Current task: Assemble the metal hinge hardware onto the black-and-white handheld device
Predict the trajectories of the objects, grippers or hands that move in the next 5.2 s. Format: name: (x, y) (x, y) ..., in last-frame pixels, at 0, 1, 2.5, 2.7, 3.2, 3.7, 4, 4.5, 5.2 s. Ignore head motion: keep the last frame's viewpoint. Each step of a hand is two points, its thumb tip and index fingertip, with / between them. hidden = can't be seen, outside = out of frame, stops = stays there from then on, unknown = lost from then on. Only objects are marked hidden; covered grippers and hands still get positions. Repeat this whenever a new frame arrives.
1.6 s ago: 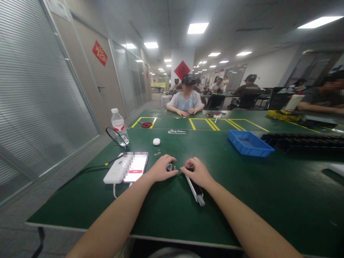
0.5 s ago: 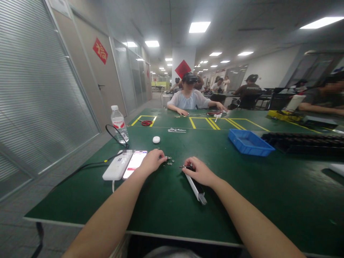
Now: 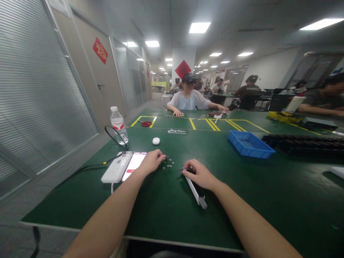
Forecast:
curved metal hinge plate: (164, 158) (159, 153) (158, 159) stops
left hand: (164, 156)/(162, 159) (157, 151)/(158, 150) (165, 163)/(171, 163) (161, 163)/(169, 160) (164, 167)/(168, 164) (161, 163)/(167, 162) (164, 165)/(168, 164) (165, 165)/(169, 163) (185, 169)/(186, 163)
right hand: (184, 172)/(185, 171) (184, 172)/(186, 171) (184, 172)/(185, 171) (184, 172)/(185, 171) (184, 172)/(184, 171) (198, 165)/(192, 160) (196, 171)/(192, 169) (195, 171)/(193, 172) (189, 164)/(192, 158)

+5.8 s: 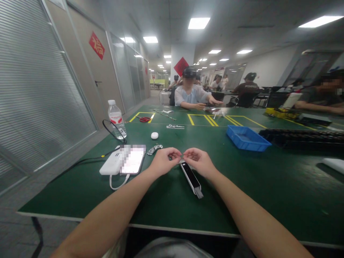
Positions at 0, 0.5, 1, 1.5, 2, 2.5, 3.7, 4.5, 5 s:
small metal nut: (181, 156) (175, 161) (178, 164) stops
left hand: (180, 159)/(181, 157) (172, 161)/(176, 159) (175, 164)/(178, 164) stops
right hand: (183, 159)/(184, 156) (183, 169)/(181, 163) stops

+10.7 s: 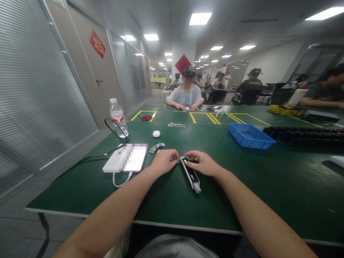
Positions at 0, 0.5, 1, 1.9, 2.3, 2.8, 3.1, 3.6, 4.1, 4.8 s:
left hand: (177, 161)/(178, 160) (177, 161)/(179, 159) (178, 162)/(180, 158) (180, 161)/(180, 158) (179, 162)/(181, 158) (176, 160)/(176, 150) (169, 156)/(173, 151) (167, 155)/(171, 154) (167, 154)/(171, 155) (167, 153)/(168, 156)

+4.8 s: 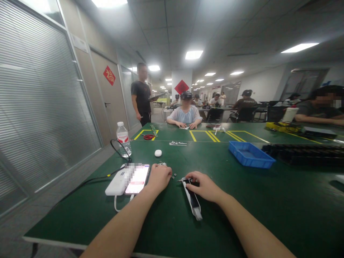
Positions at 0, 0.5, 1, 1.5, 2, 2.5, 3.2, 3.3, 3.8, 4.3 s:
small metal nut: hidden (182, 179) (185, 179) (186, 179) (187, 180) (191, 179) stops
left hand: (169, 174)/(171, 176) (181, 178)/(183, 180) (184, 180)/(186, 179) (184, 180)/(187, 179) (185, 182)/(188, 182) (184, 180)/(185, 179) (182, 180)/(183, 181) stops
right hand: (188, 185)/(185, 180) (188, 179)/(186, 176) (188, 179)/(189, 180) (187, 181)/(188, 182) (189, 184)/(190, 185) (192, 180)/(188, 177) (191, 182)/(189, 182) (191, 182)/(189, 182) (196, 179)/(193, 179) (195, 180)/(192, 178)

